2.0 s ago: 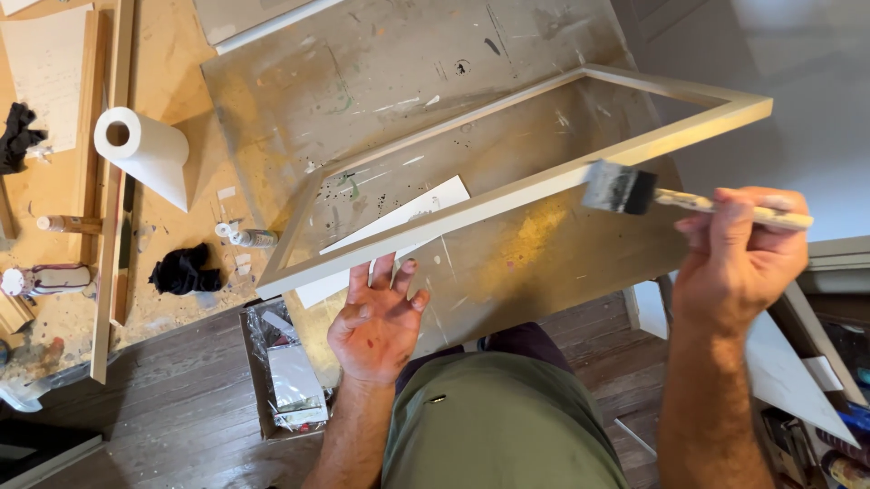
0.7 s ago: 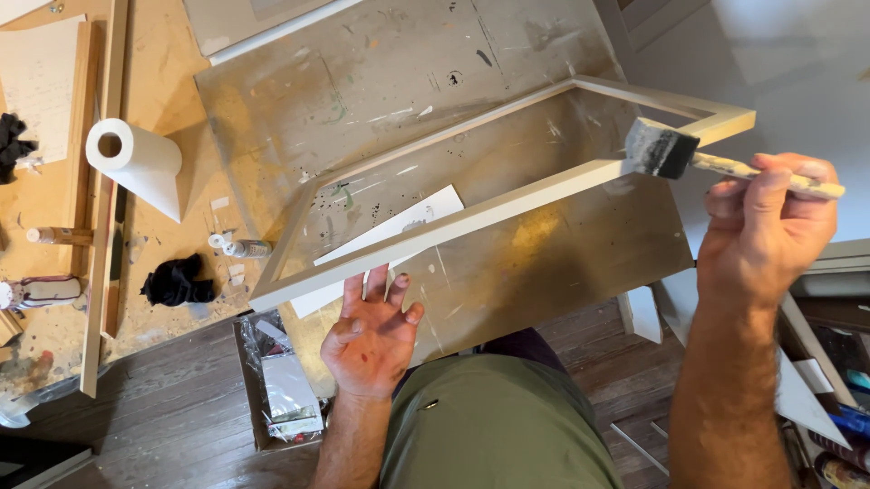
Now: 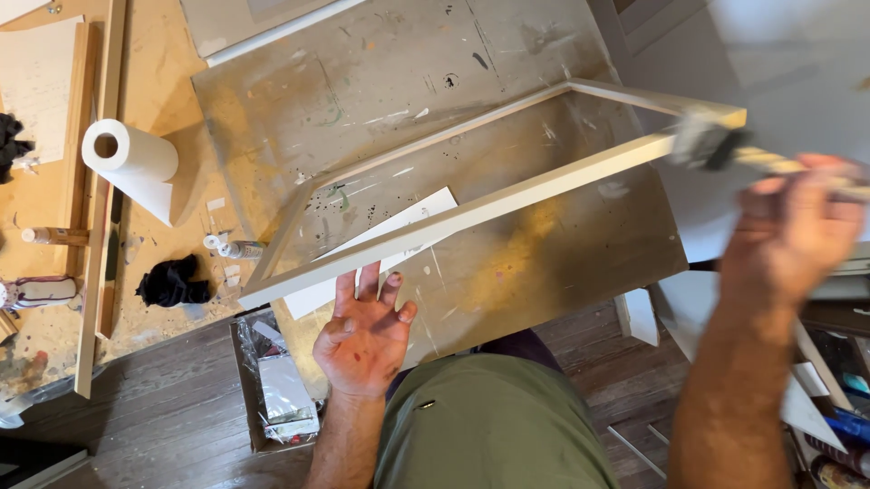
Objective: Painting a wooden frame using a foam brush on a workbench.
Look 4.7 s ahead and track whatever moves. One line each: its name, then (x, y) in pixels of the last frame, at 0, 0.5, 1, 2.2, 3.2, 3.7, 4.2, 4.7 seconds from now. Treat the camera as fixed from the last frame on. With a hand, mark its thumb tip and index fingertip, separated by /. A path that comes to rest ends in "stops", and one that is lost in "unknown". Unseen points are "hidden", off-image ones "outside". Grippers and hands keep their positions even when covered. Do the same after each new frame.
gray painted wooden frame: (487, 182) (487, 179) (490, 177) (487, 173) (485, 178) (485, 181) (482, 187) (469, 198)
foam brush with wooden handle: (748, 155) (838, 132) (830, 145) (792, 125) (855, 103) (778, 136) (607, 215) (370, 333)
left hand: (353, 325)/(353, 274) (350, 320)/(350, 275) (350, 320)/(351, 275) (352, 321)/(353, 275) (353, 322)/(352, 277) (354, 327)/(354, 280) (349, 342)/(354, 283) (353, 340)/(357, 290)
right hand: (818, 169)/(809, 167) outside/(867, 194) outside/(865, 188) outside/(861, 134) (856, 163)/(831, 152) (829, 147)/(816, 155) (610, 233)/(626, 244) (406, 348)/(403, 349)

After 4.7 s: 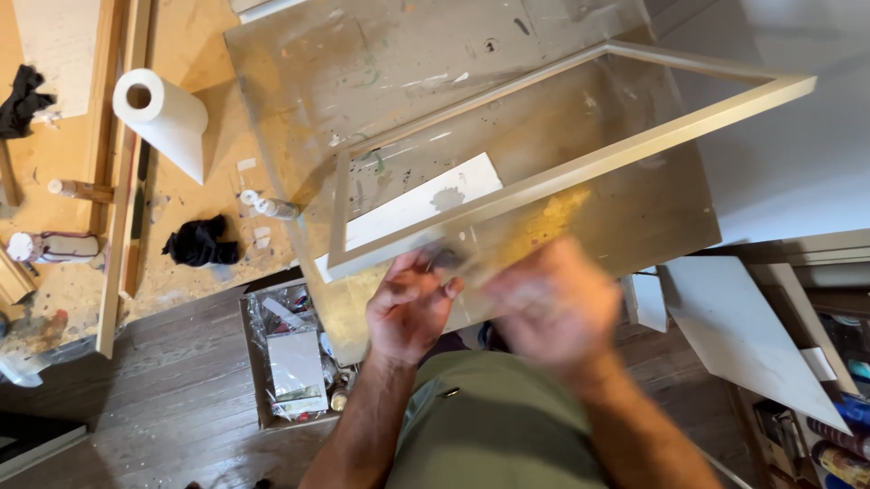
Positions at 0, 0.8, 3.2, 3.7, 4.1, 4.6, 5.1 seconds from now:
gray painted wooden frame: (544, 152) (547, 156) (619, 195) (653, 187) (599, 211) (482, 205) (489, 158)
foam brush with wooden handle: (469, 269) (696, 225) hidden hidden hidden (692, 353) (612, 325)
left hand: (417, 294)/(424, 244) (417, 297)/(405, 322) (501, 407)/(539, 342) (639, 460)/(662, 426) (446, 419)/(496, 328) (326, 324)/(356, 289) (336, 239)/(343, 231)
right hand: (506, 284)/(503, 285) (718, 268)/(698, 273) unknown

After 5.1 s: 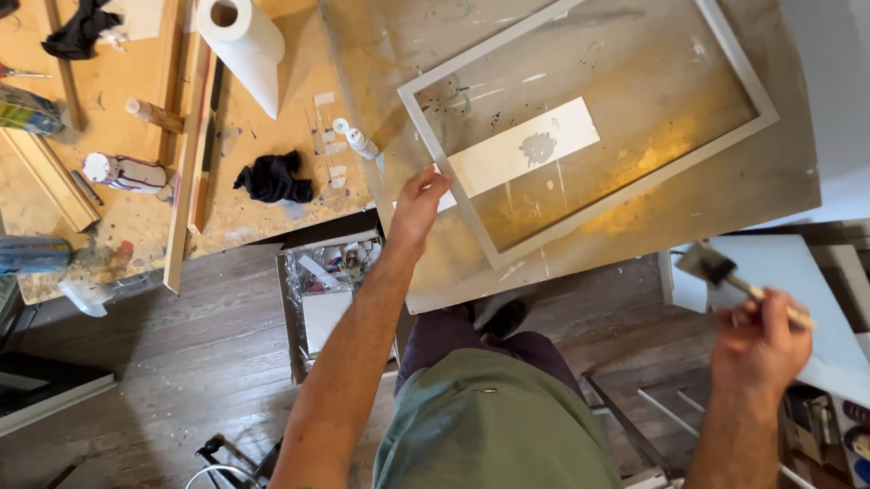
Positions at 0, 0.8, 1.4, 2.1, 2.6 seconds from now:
foam brush with wooden handle: (734, 280) (693, 207) (717, 167) (784, 141) (865, 92)
left hand: (443, 177)/(444, 172) (383, 325)/(387, 333) (343, 363)/(348, 364) (401, 374)/(405, 374) (424, 367)/(429, 366)
right hand: (770, 289)/(767, 302) (688, 216)/(690, 218) (720, 176)/(722, 178) (775, 148)/(770, 152) (830, 114)/(843, 108)

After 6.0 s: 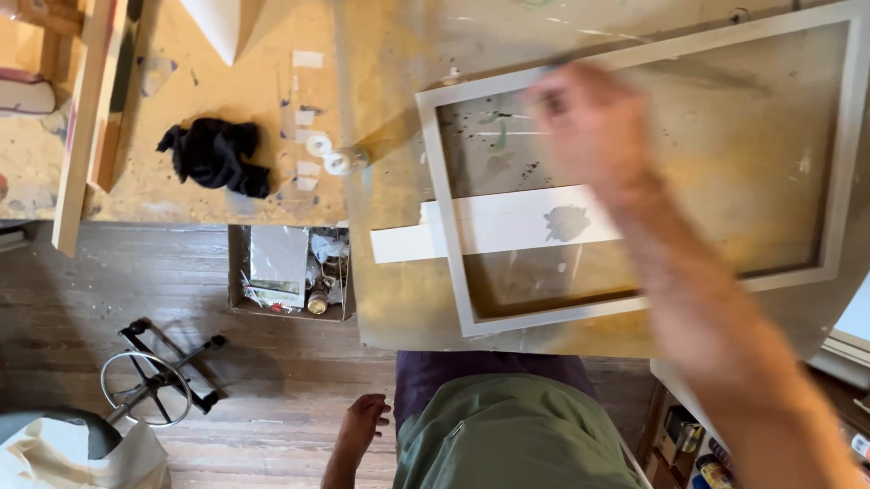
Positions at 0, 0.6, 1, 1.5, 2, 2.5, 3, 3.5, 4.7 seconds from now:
gray painted wooden frame: (650, 170) (650, 170) (650, 170) (650, 170) (650, 170) (650, 170) (650, 170) (650, 170) (730, 220)
foam brush with wooden handle: (555, 84) (455, 105) (432, 157) (431, 186) (463, 304) (733, 339) (679, 323) (638, 368) outside
left hand: (379, 405)/(386, 398) (346, 412)/(356, 406) (330, 414)/(340, 408) (328, 410)/(336, 404) (318, 400)/(328, 396) (316, 385)/(328, 382) (417, 382)/(426, 379) (516, 375)/(522, 337) (547, 403)/(558, 408)
right hand: (545, 86)/(553, 81) (455, 97)/(458, 91) (431, 154)/(433, 159) (434, 196)/(453, 217) (472, 345)/(474, 352) (736, 351)/(735, 350) (709, 339)/(707, 337) (653, 380)/(658, 378) outside

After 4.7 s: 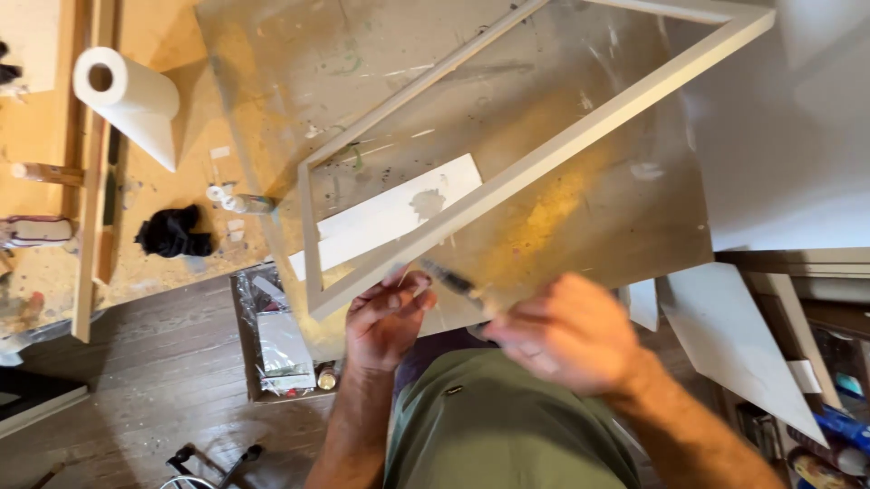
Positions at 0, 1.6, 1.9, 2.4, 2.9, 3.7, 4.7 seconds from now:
gray painted wooden frame: (510, 136) (452, 155) (439, 143) (445, 114) (467, 30) (471, 33) (457, 150)
foam brush with wooden handle: (469, 289) (633, 265) (583, 304) (625, 332) (644, 353) (657, 367) (524, 260)
left hand: (400, 304)/(394, 296) (358, 353)/(353, 319) (348, 298)/(360, 249) (380, 251)/(380, 243) (407, 157)/(410, 154) (407, 153)/(422, 122) (404, 310)/(427, 306)
right hand: (519, 307)/(527, 312) (677, 247)/(664, 257) (629, 276)/(611, 278) (682, 315)/(658, 316) (709, 343)/(685, 343) (725, 362)/(697, 358) (563, 256)/(548, 262)

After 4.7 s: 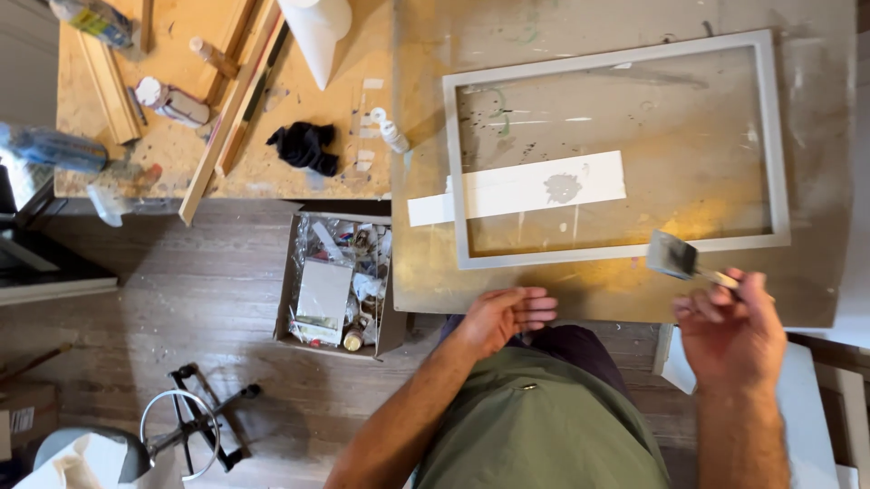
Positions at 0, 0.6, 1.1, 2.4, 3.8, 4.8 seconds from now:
foam brush with wooden handle: (700, 269) (536, 227) (530, 229) (566, 386) outside (627, 313)
small paint bottle with white flip cap: (393, 136) (393, 136) (389, 131) (454, 307) outside hidden
left hand: (523, 290)/(544, 293) (394, 258)/(416, 271) (399, 136)/(377, 103) (474, 326)/(473, 271) outside (440, 243)/(435, 239)
right hand: (752, 274)/(732, 277) (554, 257)/(552, 249) (539, 261)/(539, 255) (525, 395)/(535, 389) outside (596, 303)/(580, 290)

